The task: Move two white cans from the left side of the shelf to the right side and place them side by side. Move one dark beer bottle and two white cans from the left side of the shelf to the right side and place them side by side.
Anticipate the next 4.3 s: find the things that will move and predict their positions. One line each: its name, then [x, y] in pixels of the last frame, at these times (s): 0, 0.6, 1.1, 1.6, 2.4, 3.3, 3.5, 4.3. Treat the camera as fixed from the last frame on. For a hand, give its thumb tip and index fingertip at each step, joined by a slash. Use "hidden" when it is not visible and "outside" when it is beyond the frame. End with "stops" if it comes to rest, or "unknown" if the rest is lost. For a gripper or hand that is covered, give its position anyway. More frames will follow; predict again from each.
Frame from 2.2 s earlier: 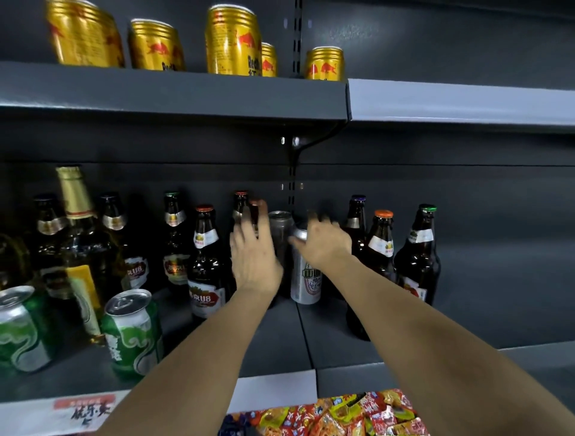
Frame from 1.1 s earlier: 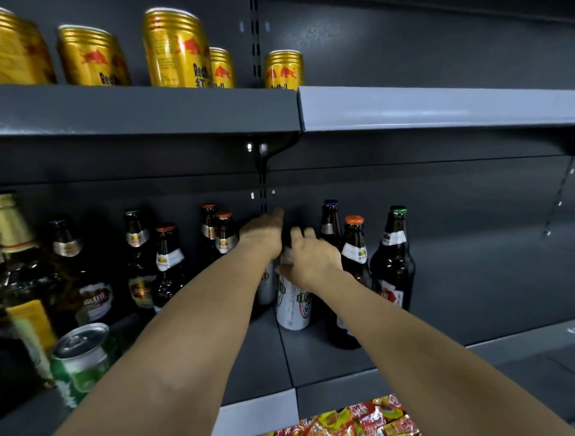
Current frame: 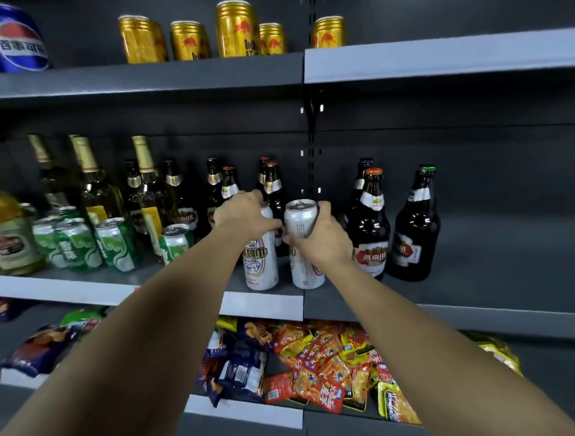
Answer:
tall white beer can: [260, 252] [160, 269] outside outside outside outside outside outside
tall white beer can: [305, 245] [199, 270] outside outside outside outside outside outside
left hand: [277, 220]/[261, 202] [171, 230]/[146, 209] outside outside outside outside outside outside
right hand: [283, 237]/[313, 208] [171, 247]/[195, 200] outside outside outside outside outside outside

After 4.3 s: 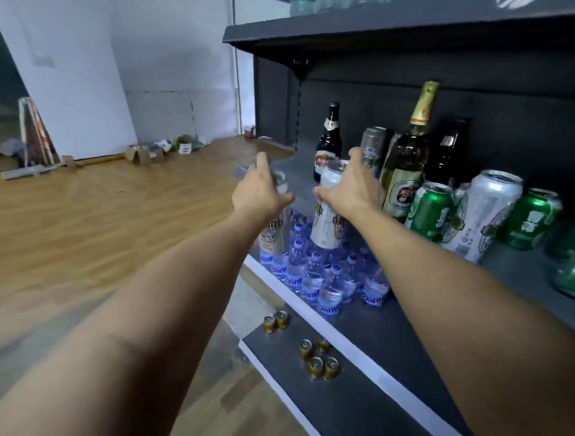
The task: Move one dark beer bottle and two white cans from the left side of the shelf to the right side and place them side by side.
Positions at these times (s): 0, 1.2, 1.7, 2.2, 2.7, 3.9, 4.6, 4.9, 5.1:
tall white beer can: [274, 223] [326, 164] [328, 165] [331, 160] [336, 153] [350, 128] stops
tall white beer can: [331, 207] [333, 153] [310, 132] [310, 132] [310, 132] [329, 153] [331, 153] stops
dark beer bottle with green cap: [329, 147] [329, 147] [324, 142] [299, 136] stops
left hand: [292, 194]/[270, 169] [337, 122]/[335, 118] [335, 147]/[335, 138] [310, 139]/[306, 131] [310, 138]/[305, 129] [338, 170]/[340, 152] [329, 162]/[328, 144] [317, 140]/[309, 124] [305, 135]/[285, 120]
right hand: [313, 189]/[349, 157] [356, 121]/[381, 125] [317, 144]/[334, 128] [319, 126]/[343, 122] [325, 134]/[352, 120] [339, 140]/[354, 131] [355, 109]/[368, 109] [377, 115]/[379, 118] [359, 121]/[363, 121]

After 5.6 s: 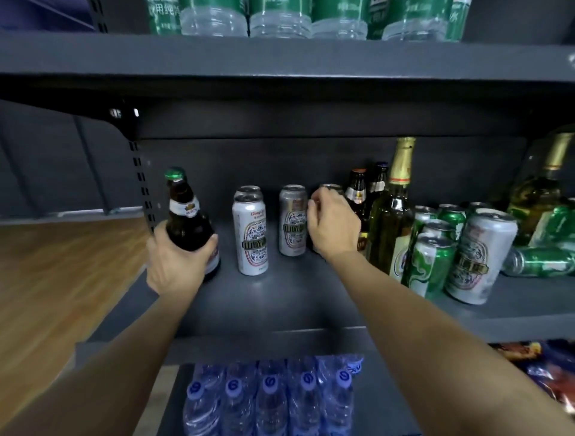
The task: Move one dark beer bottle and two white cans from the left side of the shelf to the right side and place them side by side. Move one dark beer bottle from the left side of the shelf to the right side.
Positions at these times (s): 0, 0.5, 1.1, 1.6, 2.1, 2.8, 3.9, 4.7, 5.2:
dark beer bottle with green cap: [190, 225] [339, 253] outside hidden hidden hidden outside outside outside
left hand: [216, 235]/[173, 222] [341, 269]/[321, 246] [561, 309]/[530, 288] outside unknown
right hand: [311, 198]/[315, 200] [313, 258]/[336, 231] [542, 288]/outside unknown

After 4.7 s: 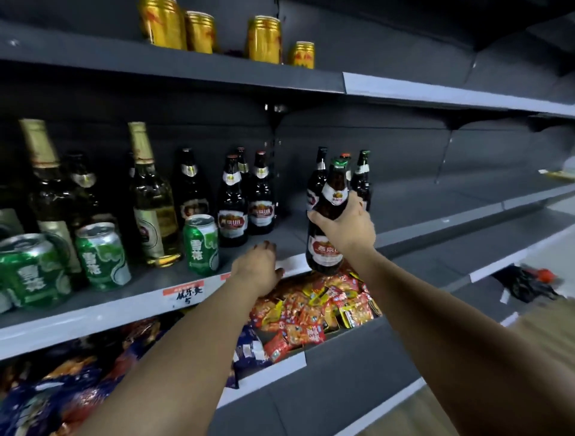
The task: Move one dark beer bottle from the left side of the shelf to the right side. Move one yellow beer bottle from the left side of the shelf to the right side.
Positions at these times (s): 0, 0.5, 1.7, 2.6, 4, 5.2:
dark beer bottle with green cap: [329, 218] [291, 201] [298, 209] hidden hidden hidden
left hand: [284, 266]/[273, 242] [272, 241]/[267, 228] [136, 389]/[96, 386] unknown
right hand: [310, 210]/[340, 201] [274, 192]/[299, 183] [166, 343]/[160, 312] unknown

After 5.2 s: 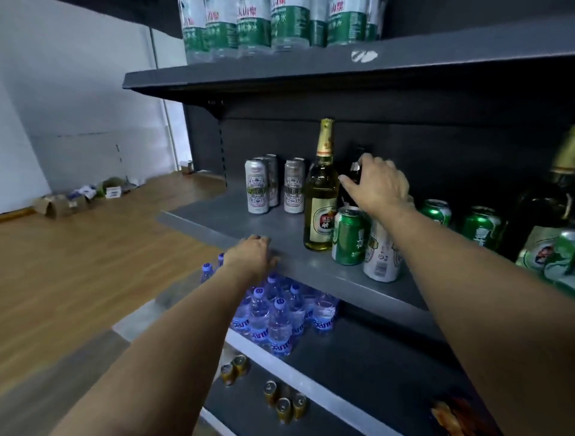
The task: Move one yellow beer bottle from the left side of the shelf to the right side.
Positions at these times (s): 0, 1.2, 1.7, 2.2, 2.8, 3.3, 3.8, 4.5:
yellow beer bottle with gold foil neck: [321, 191] [337, 196] [346, 186] outside hidden hidden hidden hidden
left hand: [278, 256]/[266, 240] [318, 221]/[305, 200] [298, 235]/[303, 197] outside unknown
right hand: [341, 173]/[364, 161] [292, 189]/[322, 173] [275, 178]/[313, 165] outside unknown

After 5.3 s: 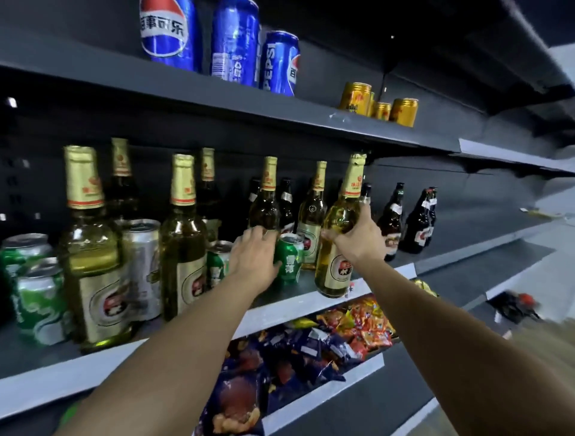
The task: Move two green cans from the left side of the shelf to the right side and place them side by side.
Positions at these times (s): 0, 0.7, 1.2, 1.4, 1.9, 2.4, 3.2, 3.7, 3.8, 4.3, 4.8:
yellow beer bottle with gold foil neck: [341, 232] [324, 230] [327, 224] [327, 224] [327, 224] hidden hidden hidden hidden hidden hidden
green beer can: hidden [258, 279] [257, 277] [260, 271] [255, 289] outside hidden hidden hidden hidden hidden
green beer can: [288, 259] [288, 259] [288, 259] [278, 265] [264, 268] outside hidden hidden hidden hidden hidden
left hand: [282, 258]/[274, 229] [284, 251]/[254, 228] [276, 261]/[241, 239] [280, 265]/[248, 236] [274, 276]/[250, 249] outside unknown
right hand: [320, 228]/[356, 207] [310, 227]/[331, 210] [282, 243]/[287, 217] [277, 255]/[289, 218] [275, 274]/[278, 236] outside unknown

